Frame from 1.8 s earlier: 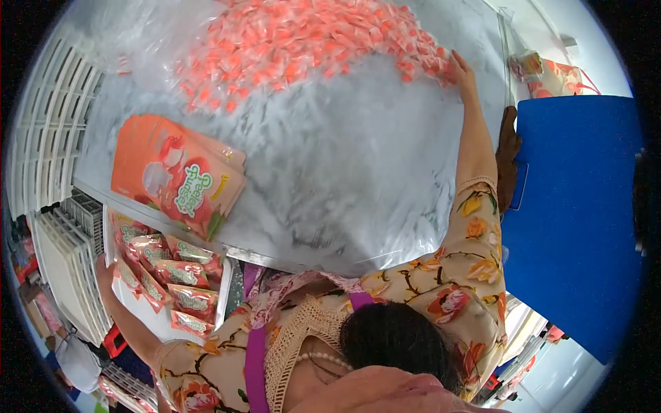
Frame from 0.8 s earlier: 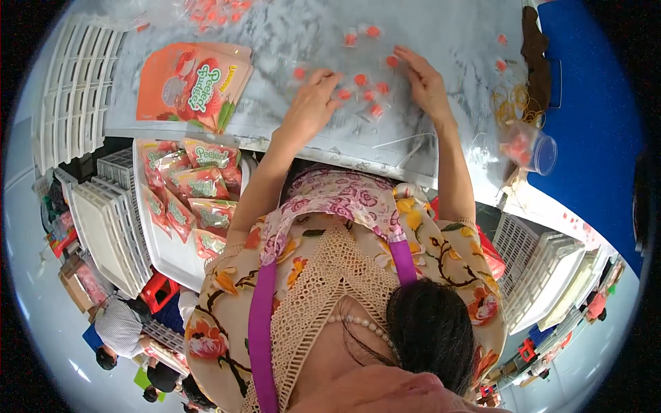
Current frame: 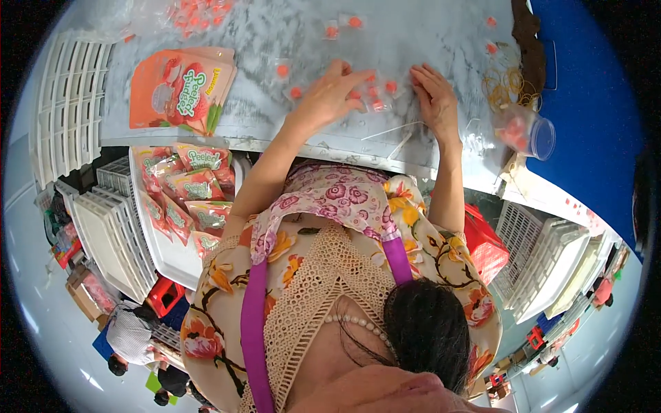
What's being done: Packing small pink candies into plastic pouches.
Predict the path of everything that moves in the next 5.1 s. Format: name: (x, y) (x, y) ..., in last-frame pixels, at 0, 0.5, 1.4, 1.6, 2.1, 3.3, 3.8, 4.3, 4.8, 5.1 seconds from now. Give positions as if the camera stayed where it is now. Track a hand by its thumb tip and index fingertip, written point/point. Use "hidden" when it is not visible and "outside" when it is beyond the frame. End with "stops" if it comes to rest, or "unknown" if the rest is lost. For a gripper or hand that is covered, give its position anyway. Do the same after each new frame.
handful of wrapped pink candies: (372, 93) (390, 95) (390, 95) (390, 95) (390, 95) (390, 95) (389, 96) (352, 65) (350, 61) (365, 47)
left hand: (362, 110)/(367, 71) (344, 94)/(340, 58) (308, 6)/outside outside outside (326, 13)/outside (328, 53)/(325, 22) (366, 36)/(366, 17) (307, 40)/(301, 24) (215, 110)/(204, 93)
right hand: (419, 84)/(415, 70) (424, 84)/(415, 64) (379, 2)/outside (380, 39)/(356, 23) outside outside (376, 118)/(413, 70) (336, 85)/(359, 28) (352, 66)/(346, 49) (363, 54)/(359, 41)

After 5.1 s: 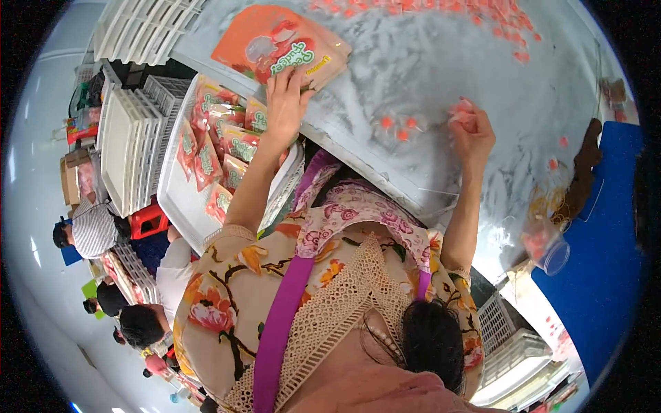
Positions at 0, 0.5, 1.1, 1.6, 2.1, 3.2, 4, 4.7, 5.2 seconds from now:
orange printed candy pouch: (280, 52) (327, 44) (344, 41) (355, 48) (360, 47) (380, 49) (390, 53) (391, 71) (298, 46)
handful of wrapped pink candies: (463, 114) (395, 113) (374, 91) (391, 94) (404, 71) (412, 91) (418, 71) hidden hidden
left hand: (306, 89)/(307, 69) (348, 81)/(339, 79) (362, 71)/(356, 64) (358, 60)/(359, 55) (383, 53)/(387, 48) (409, 66)/(410, 56) (411, 47)/(419, 45) (409, 21)/(407, 31) outside
right hand: (456, 117)/(459, 105) (392, 118)/(393, 86) (370, 94)/(373, 79) (382, 95)/(384, 81) (394, 63)/(397, 56) (429, 68)/(413, 65) (420, 69)/(416, 53) (428, 49)/(430, 42) (320, 111)/(309, 97)

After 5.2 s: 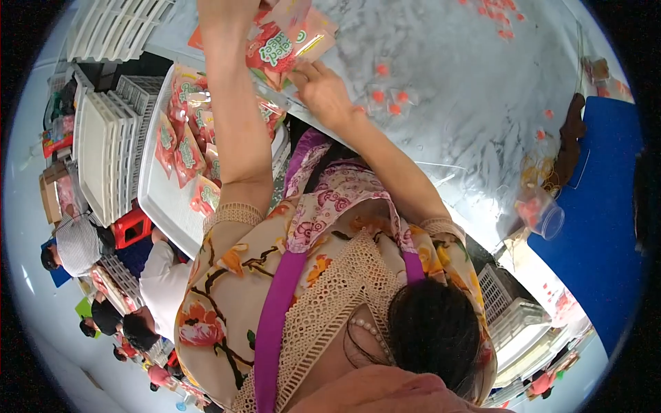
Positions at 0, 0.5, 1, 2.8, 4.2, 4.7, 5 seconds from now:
orange printed candy pouch: (283, 25) (286, 27) (332, 30) (416, 35) (301, 43) (273, 58) (281, 66)
small bunch of wrapped pink candies: (385, 97) (378, 93) (411, 79) hidden hidden hidden hidden
left hand: outside outside (308, 1)/outside (378, 1)/outside (298, 40)/(295, 27) (274, 55)/(271, 47) (282, 60)/(279, 47)
right hand: (306, 91)/(295, 78) (347, 112)/(359, 72) (404, 75)/(409, 69) (433, 61)/(445, 55) (336, 29)/(340, 14) (298, 56)/(289, 9) (318, 77)/(298, 47)

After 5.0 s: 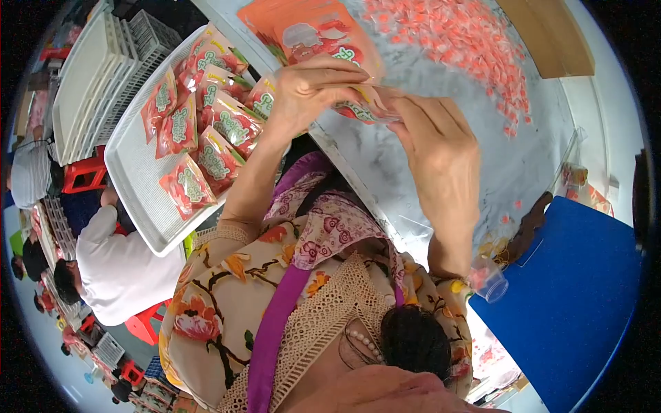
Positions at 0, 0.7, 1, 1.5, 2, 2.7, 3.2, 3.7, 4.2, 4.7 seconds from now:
orange printed candy pouch: (362, 103) (388, 148) (374, 135) (377, 125) (365, 133) (265, 136) (140, 165) (193, 124) (180, 134) (180, 134)
handful of wrapped pink candies: hidden hidden hidden hidden hidden hidden hidden hidden (456, 166) (438, 183)
left hand: (359, 95)/(360, 80) (408, 136)/(414, 121) (387, 124)/(391, 113) (380, 117)/(380, 102) (363, 117)/(367, 107) (279, 116)/(274, 106) (130, 157)/(132, 156) (202, 91)/(203, 83) (310, 75)/(313, 64) (311, 83)/(314, 55)
right hand: (393, 134)/(398, 103) (400, 155)/(407, 131) (390, 149)/(399, 129) (398, 130)/(407, 121) (381, 127)/(398, 124) (320, 122)/(337, 112) (445, 104)/(455, 87) (515, 115)/(517, 113) (471, 161)/(468, 149) (455, 175)/(459, 161)

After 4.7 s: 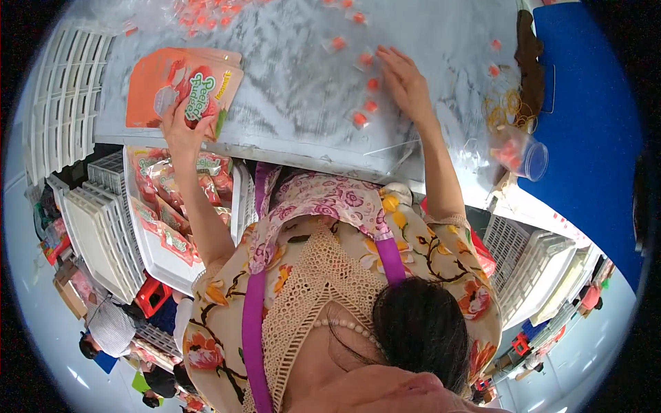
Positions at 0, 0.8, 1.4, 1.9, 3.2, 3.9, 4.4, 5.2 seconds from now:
left hand: (207, 115)/(187, 98) (209, 120)/(191, 96) (208, 121)/(190, 100) (208, 124)/(191, 101) (213, 122)/(195, 96) (238, 79)/(233, 57) (293, 49)/(287, 31) (283, 77)/(283, 60)
right hand: (391, 68)/(383, 52) (370, 54)/(365, 43) outside outside outside (334, 9)/(326, 0) (344, 27)/(328, 19) (309, 67)/(305, 47)

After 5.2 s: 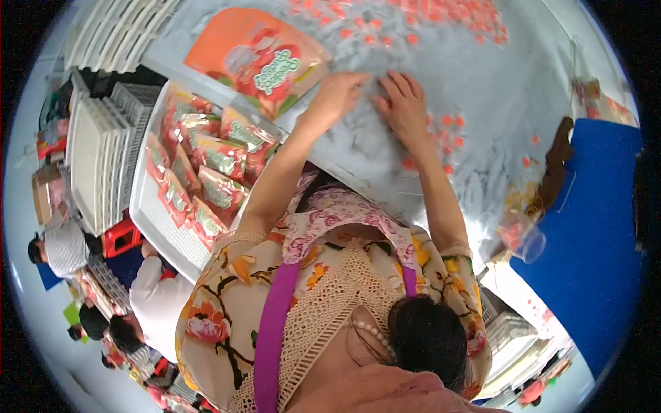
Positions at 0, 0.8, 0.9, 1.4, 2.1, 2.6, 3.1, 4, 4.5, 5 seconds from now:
orange printed candy pouch: (258, 60) (255, 56) (252, 58) (262, 61) (299, 68) (395, 92) (387, 98) (391, 96) (403, 89) (379, 89)
handful of wrapped pink candies: (441, 142) (441, 142) (441, 142) (441, 142) (420, 151) (456, 140) (471, 128) (447, 132) (431, 103) (411, 104)
small bunch of wrapped pink candies: hidden hidden hidden hidden hidden hidden hidden (469, 156) (453, 138) (414, 152)
left hand: (353, 95)/(360, 80) (283, 94)/(274, 95) (281, 93)/(272, 91) (242, 75)/(249, 67) (309, 71)/(321, 63) (392, 92)/(405, 84) (413, 98)/(423, 92) (424, 106)/(429, 101) (417, 77)/(419, 71) (392, 72)/(395, 64)
right hand: (379, 96)/(383, 78) (304, 99)/(296, 87) (303, 97)/(297, 89) (310, 125)/(297, 112) (378, 165)/(392, 136) (447, 126)/(448, 126) (475, 111)/(467, 113) (438, 126)/(458, 107) (465, 128)/(485, 111) (392, 158)/(416, 133)

